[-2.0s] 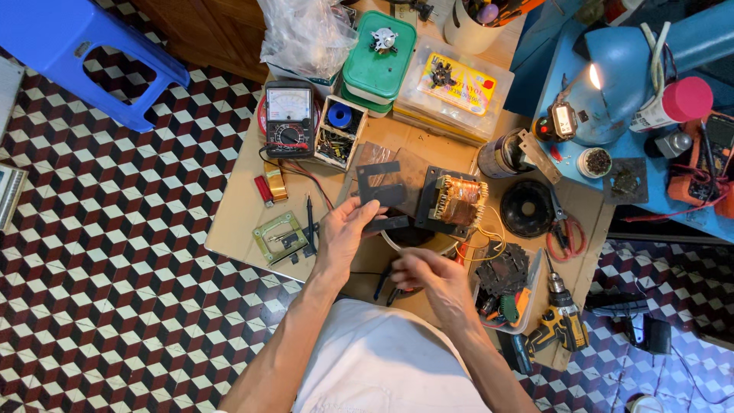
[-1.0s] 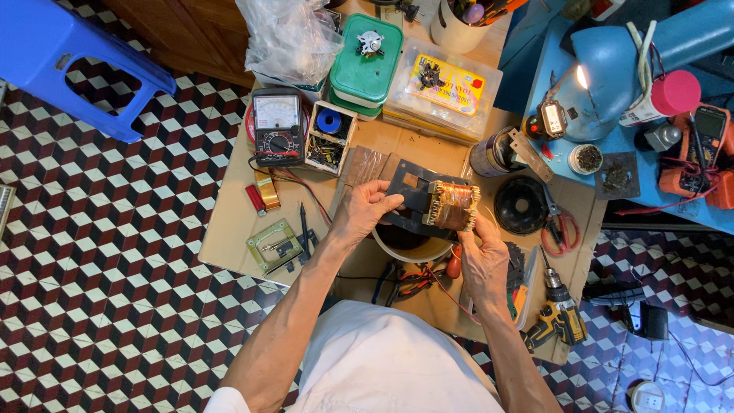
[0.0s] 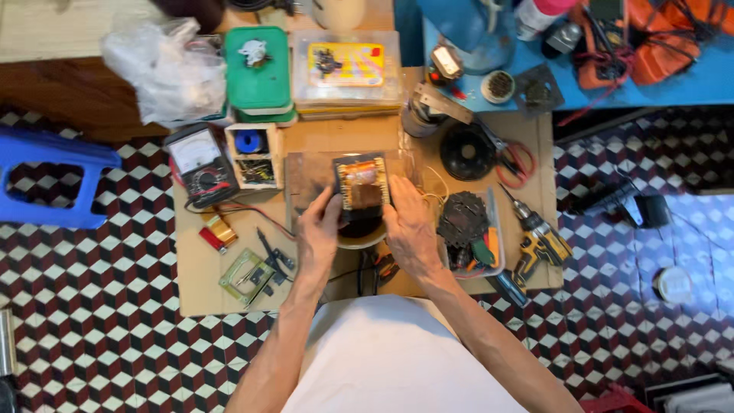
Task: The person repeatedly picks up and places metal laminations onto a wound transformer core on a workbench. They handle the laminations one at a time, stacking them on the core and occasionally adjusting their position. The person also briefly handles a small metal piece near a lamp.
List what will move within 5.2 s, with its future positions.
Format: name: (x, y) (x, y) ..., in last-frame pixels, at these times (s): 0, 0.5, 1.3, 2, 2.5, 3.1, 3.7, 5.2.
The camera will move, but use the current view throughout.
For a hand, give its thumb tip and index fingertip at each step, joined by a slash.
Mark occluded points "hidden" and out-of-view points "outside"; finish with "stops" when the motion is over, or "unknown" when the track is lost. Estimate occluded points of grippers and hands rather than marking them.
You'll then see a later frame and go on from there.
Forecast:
copper-wound transformer: (362, 186) (370, 179) (384, 175) stops
narrow metal strip: hidden hidden hidden hidden (482, 222) (463, 102) stops
left hand: (337, 201)/(335, 188) (347, 197)/(340, 185) (454, 239)/(445, 229) (456, 230)/(438, 222) (481, 223)/(475, 221) (475, 131)/(464, 124) (471, 240)/(456, 207) (309, 269)/(316, 259)
right hand: (392, 210)/(396, 182) (469, 218)/(494, 203) (490, 232)/(498, 231) (479, 232)/(479, 235) (466, 224)/(478, 229) (477, 227)/(478, 229) (517, 244)/(509, 244) (413, 148)/(405, 140)

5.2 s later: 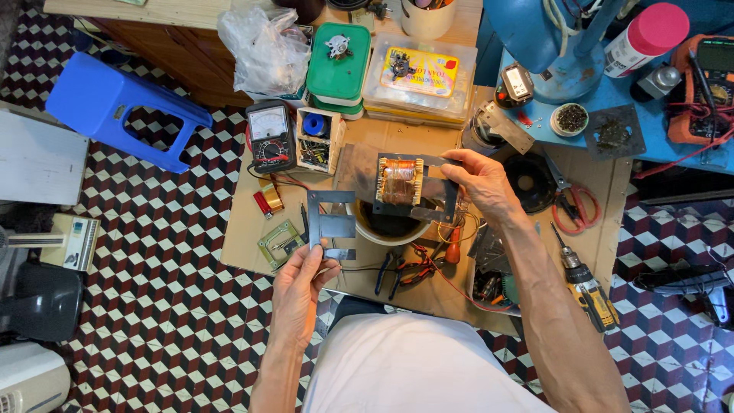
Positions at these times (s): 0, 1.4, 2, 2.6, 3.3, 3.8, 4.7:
E-shaped metal lamination: (330, 225) (345, 228) (343, 224) (303, 245) (299, 253) (330, 229) (343, 218)
left hand: (314, 250)/(325, 244) (357, 255)/(358, 250) (344, 249)/(354, 248) (338, 263)/(341, 262) (317, 260)/(328, 255) (339, 242)/(341, 241) (376, 277)/(373, 269)
right hand: (446, 168)/(441, 159) (385, 248)/(383, 258) (389, 247)/(379, 251) (387, 270)/(379, 263) (480, 283)/(480, 281) (509, 276)/(537, 276) (535, 280)/(544, 285)

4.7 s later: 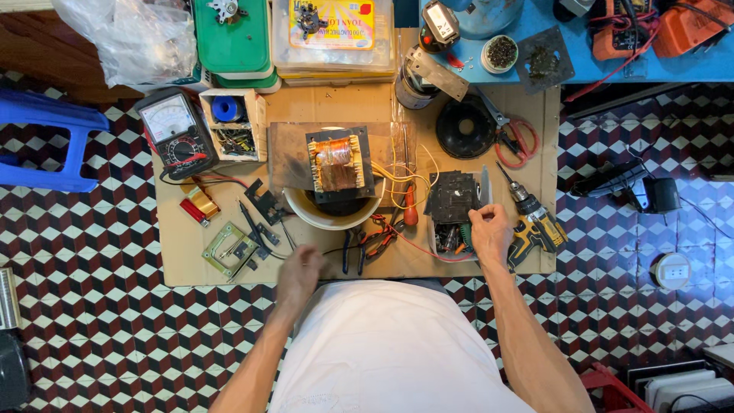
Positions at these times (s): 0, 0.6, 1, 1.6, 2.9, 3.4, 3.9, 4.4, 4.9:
E-shaped metal lamination: hidden hidden hidden hidden (456, 229) (391, 277) (219, 212) (241, 206) (266, 184)
E-shaped metal lamination: hidden hidden hidden hidden (489, 217) (477, 223) (442, 238) (444, 226) (406, 183)
left hand: (320, 253)/(315, 245) (465, 209)/(422, 185) (448, 203)/(430, 189) (427, 213)/(419, 205) (440, 233)/(447, 226) (367, 273)/(384, 268) (200, 220)/(212, 206) (220, 213)/(235, 208) (248, 186)/(261, 186)
right hand: (472, 212)/(481, 214) (469, 78)/(469, 66) (493, 194)/(493, 187) (481, 213)/(477, 210) (496, 213)/(475, 205) (489, 223)/(475, 214) (449, 246)/(446, 228) (452, 227)/(448, 218) (416, 187)/(407, 176)

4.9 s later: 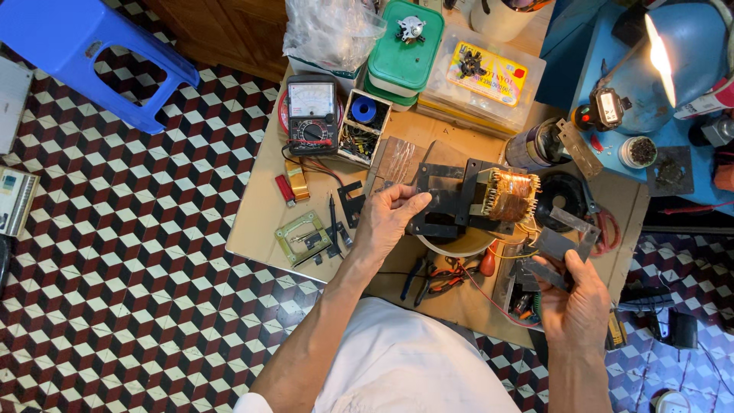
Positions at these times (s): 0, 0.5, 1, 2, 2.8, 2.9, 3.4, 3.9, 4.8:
copper-wound transformer: (502, 196) (502, 196) (502, 196) (502, 196) (481, 193) (481, 192) (474, 190) (471, 190) (482, 193)
E-shaped metal lamination: (437, 201) (450, 196) (449, 197) (458, 194) hidden hidden hidden hidden hidden
E-shaped metal lamination: (561, 245) (545, 225) (542, 224) (538, 222) (529, 218) (539, 220) (575, 236) (562, 239) (557, 209)
left hand: (426, 197)/(424, 200) (437, 190)/(437, 190) (437, 190)/(437, 189) (457, 190)/(453, 188) (461, 194)/(449, 196) (462, 193)/(450, 194) (456, 192)/(441, 194) (450, 193)/(443, 191) (461, 203)/(452, 183)
right hand: (574, 252)/(563, 240) (555, 229)/(541, 215) (555, 230)/(539, 216) (551, 229)/(536, 215) (547, 229)/(530, 215) (554, 230)/(542, 221) (591, 252)/(601, 243) (583, 247)/(576, 237) (562, 232)/(562, 216)

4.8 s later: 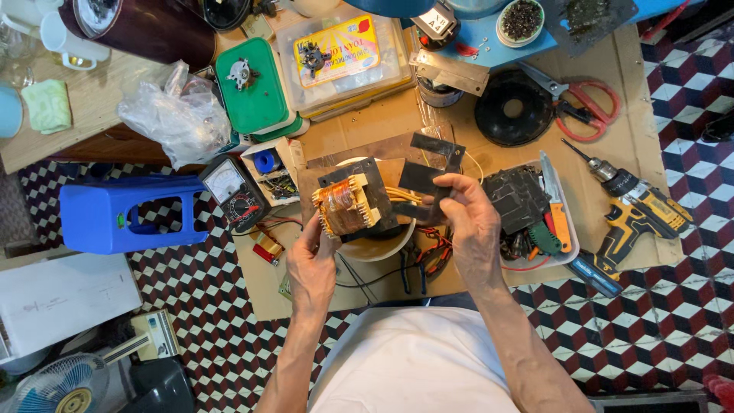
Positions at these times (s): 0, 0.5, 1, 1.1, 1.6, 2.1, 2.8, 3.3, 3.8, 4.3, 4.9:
copper-wound transformer: (350, 203) (344, 202) (346, 205) (344, 205) (341, 209) (345, 210) (344, 211) (341, 212) (337, 213) (330, 215) (330, 219)
E-shaped metal lamination: (428, 178) (430, 127) (429, 123) (441, 128) (449, 182) (404, 197) (380, 200) (378, 201) hidden hidden hidden
left hand: (332, 226)/(326, 206) (332, 230)/(327, 210) (337, 233)/(332, 213) (336, 233)/(326, 209) (331, 237)/(321, 213) (330, 223)/(327, 203) (328, 223)/(325, 203) (329, 221)/(325, 202) (325, 222)/(324, 201) (317, 225)/(319, 203) (313, 242)/(301, 209)
right hand: (446, 199)/(439, 181) (400, 180)/(421, 143) (410, 178)/(417, 140) (444, 186)/(438, 144) (459, 188)/(458, 179) (415, 176)/(419, 187) (392, 175)/(390, 192) (376, 192)/(386, 200) (370, 209)/(367, 186) (365, 207)/(365, 180) (411, 232)/(416, 205)

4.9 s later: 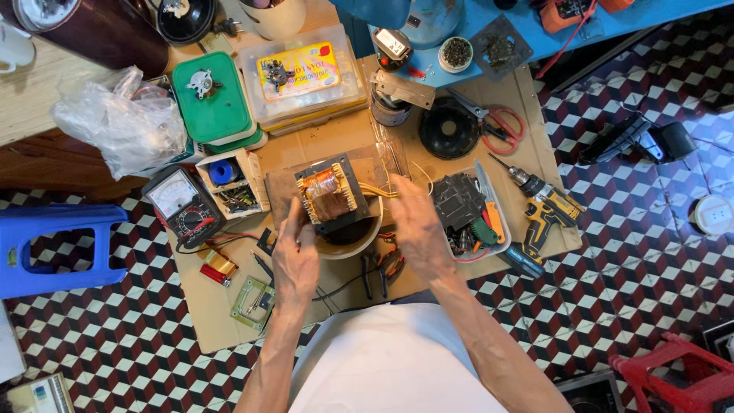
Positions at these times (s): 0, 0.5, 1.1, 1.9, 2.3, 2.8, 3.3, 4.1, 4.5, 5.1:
E-shaped metal lamination: hidden hidden hidden hidden (440, 253) (292, 257) (298, 214) (303, 209) (308, 206) (308, 204)
bunch of metal laminations: hidden (454, 203) (470, 215) (452, 248) (464, 244) (510, 229) (475, 221) (450, 219) (439, 214) (428, 216)
left hand: (306, 225)/(292, 195) (298, 255)/(277, 228) (430, 268)/(431, 238) (417, 244)/(421, 247) (425, 256)/(420, 233) (284, 279)/(294, 266) (285, 225)/(282, 217) (290, 217)/(289, 212) (298, 210)/(300, 202) (313, 229)/(299, 206)
right hand: (398, 205)/(399, 183) (456, 210)/(479, 198) (491, 221)/(493, 210) (481, 244)/(471, 229) (483, 241)/(474, 244) (532, 231)/(528, 226) (497, 225)/(492, 221) (470, 218)/(467, 219) (461, 216)/(455, 213) (454, 214)/(445, 212)

